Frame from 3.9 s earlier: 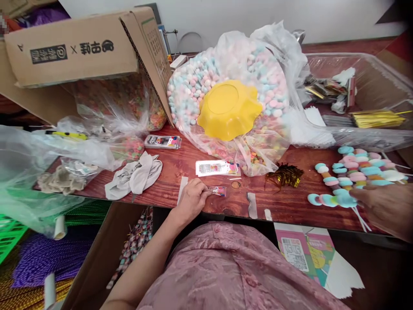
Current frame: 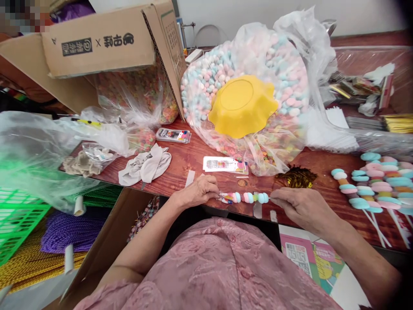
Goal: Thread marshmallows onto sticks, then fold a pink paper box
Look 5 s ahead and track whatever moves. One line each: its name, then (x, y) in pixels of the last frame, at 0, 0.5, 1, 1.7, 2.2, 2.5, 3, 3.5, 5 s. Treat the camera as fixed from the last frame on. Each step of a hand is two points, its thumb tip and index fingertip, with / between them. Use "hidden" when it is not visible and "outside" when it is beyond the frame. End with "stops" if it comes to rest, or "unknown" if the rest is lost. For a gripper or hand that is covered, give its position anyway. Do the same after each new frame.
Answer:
pastel marshmallow skewer: hidden (240, 205) (238, 202) (236, 198) (231, 194) (228, 192) (233, 185) (219, 188) (215, 178)
clear printed candy wrapper: (221, 197) (220, 194) (222, 192) (221, 195) (220, 192) (196, 172) (194, 174) (199, 174) (197, 160)
left hand: (220, 195)/(218, 200) (220, 193)/(221, 196) (220, 193)/(220, 198) (229, 208)/(226, 188) (228, 194)/(223, 191) (222, 186)/(219, 185) (233, 201)/(229, 180) (200, 164)/(210, 168) (205, 159)/(209, 166)

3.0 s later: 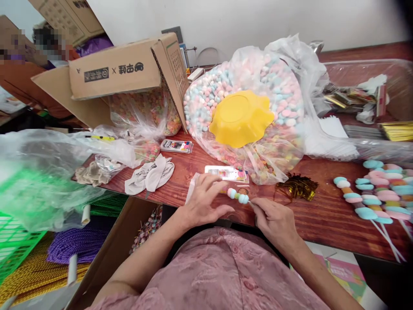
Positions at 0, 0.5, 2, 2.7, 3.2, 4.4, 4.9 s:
pastel marshmallow skewer: (233, 194) (219, 197) (215, 187) (212, 181) (212, 182) (212, 175) (233, 185)
clear printed candy wrapper: (195, 183) (200, 183) (198, 170) (201, 167) (201, 173) (209, 171) (236, 180)
left hand: (233, 210)/(228, 189) (200, 173)/(210, 177) (205, 169)/(208, 176) (215, 177)/(218, 181) (201, 160)/(203, 171) (231, 176)/(226, 186) (244, 222)/(223, 221)
right hand: (255, 205)/(250, 205) (242, 209)/(238, 209) (236, 198)/(235, 206) (226, 195)/(226, 204) (230, 199)/(225, 199) (220, 200)/(224, 213) (237, 202)/(224, 199)

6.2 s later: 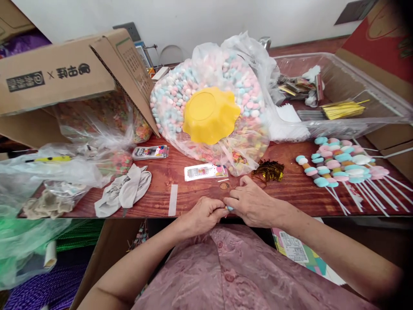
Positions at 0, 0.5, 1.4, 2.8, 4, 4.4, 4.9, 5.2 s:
pastel marshmallow skewer: (230, 208) (233, 209) (236, 196) (235, 160) (232, 172) (236, 177) (258, 200) (262, 249)
clear printed candy wrapper: (230, 208) (233, 209) (238, 194) (236, 157) (234, 170) (237, 175) (260, 200) (265, 252)
gold twist tie: hidden hidden hidden (242, 188) (220, 182) (223, 190) (233, 204) (231, 226)
left hand: (228, 212)/(222, 223) (227, 214)/(223, 226) (218, 207)/(218, 216) (237, 181)/(236, 184) (224, 191)/(224, 203) (224, 191)/(221, 204) (235, 207)/(231, 217) (234, 224)/(231, 229)
right hand: (233, 207)/(232, 207) (232, 215)/(235, 218) (262, 191)/(255, 188) (249, 191)/(245, 183) (229, 191)/(225, 184) (230, 195)/(235, 181) (234, 210)/(241, 214) (244, 223)/(236, 224)

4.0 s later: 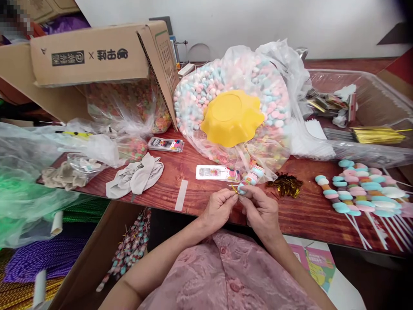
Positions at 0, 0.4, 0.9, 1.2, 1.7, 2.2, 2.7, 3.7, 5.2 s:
pastel marshmallow skewer: (250, 179) (253, 184) (276, 213) (276, 265) (269, 264) (228, 175) (224, 170) (122, 245) hidden
clear printed candy wrapper: (252, 177) (254, 183) (278, 213) (279, 268) (272, 267) (226, 175) (224, 168) (120, 247) hidden
pastel marshmallow skewer: (330, 194) (330, 194) (330, 194) (330, 194) (330, 194) (330, 194) (330, 194) (330, 194) (343, 176)
clear printed candy wrapper: hidden hidden hidden hidden hidden hidden hidden (218, 173) (228, 171)
gold twist tie: (235, 187) (236, 195) (248, 212) (243, 234) (239, 229) (231, 209) (224, 190) hidden hidden
left hand: (238, 196)/(236, 209) (238, 197)/(233, 209) (251, 215)/(244, 224) (250, 233)/(243, 237) (242, 231)/(235, 231) (251, 198)/(245, 193) (221, 168)/(238, 176) (127, 237)/(125, 230) (219, 173)/(216, 176)
right hand: (243, 197)/(240, 189) (243, 201)/(251, 189) (247, 218)/(253, 223) (257, 234)/(247, 232) (250, 231)/(240, 233) (244, 178)/(247, 188) (239, 192)/(227, 194) (237, 214)/(231, 211) (373, 174)/(373, 183)

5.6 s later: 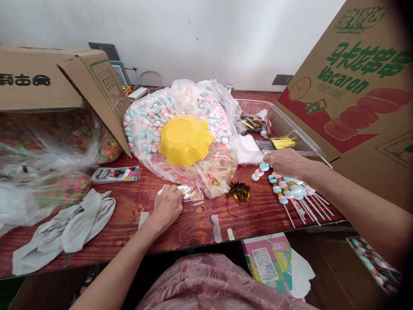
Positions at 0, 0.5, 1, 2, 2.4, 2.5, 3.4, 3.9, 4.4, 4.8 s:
pastel marshmallow skewer: (263, 169) (250, 184) (233, 204) (213, 202) (209, 210) (208, 212) (191, 218) (192, 222) (192, 223) (191, 229)
clear printed candy wrapper: (187, 192) (182, 193) (182, 194) (179, 200) (181, 205) (183, 208) (186, 217) (185, 223) (185, 220) (188, 229)
left hand: (179, 194)/(180, 200) (175, 200)/(178, 204) (176, 198)/(172, 201) (181, 204)/(177, 206) (184, 208)/(181, 210) (186, 210)/(184, 212) (186, 217)/(186, 215) (202, 237)/(190, 227) (186, 219)/(184, 216) (196, 238)/(191, 231)

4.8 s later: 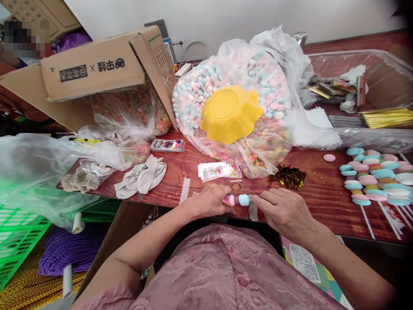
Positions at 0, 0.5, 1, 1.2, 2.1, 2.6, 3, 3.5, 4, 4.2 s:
pastel marshmallow skewer: (229, 200) (229, 203) (225, 201) (229, 197) (238, 203) (230, 204) (224, 209) (211, 218) (214, 216) (216, 216)
clear printed candy wrapper: (226, 200) (229, 203) (225, 201) (230, 196) (238, 206) (230, 206) (222, 212) (209, 220) (212, 218) (214, 217)
gold twist tie: hidden hidden (248, 180) (256, 178) (235, 181) (237, 178) (235, 184) hidden hidden hidden
left hand: (233, 210)/(228, 203) (241, 217)/(241, 200) (240, 189)/(239, 190) (244, 186)/(240, 189) (237, 184)/(242, 187) (236, 183)/(236, 189) (239, 190)/(237, 200) (237, 210)/(227, 217) (231, 198)/(229, 205) (237, 208)/(229, 214)
right hand: (263, 202)/(253, 203) (239, 203)/(234, 205) (253, 186)/(247, 186) (255, 183)/(253, 183) (240, 184)/(236, 184) (241, 178)/(238, 173) (239, 185)/(240, 189) (242, 204)/(230, 204) (240, 197)/(229, 194) (244, 210)/(232, 208)

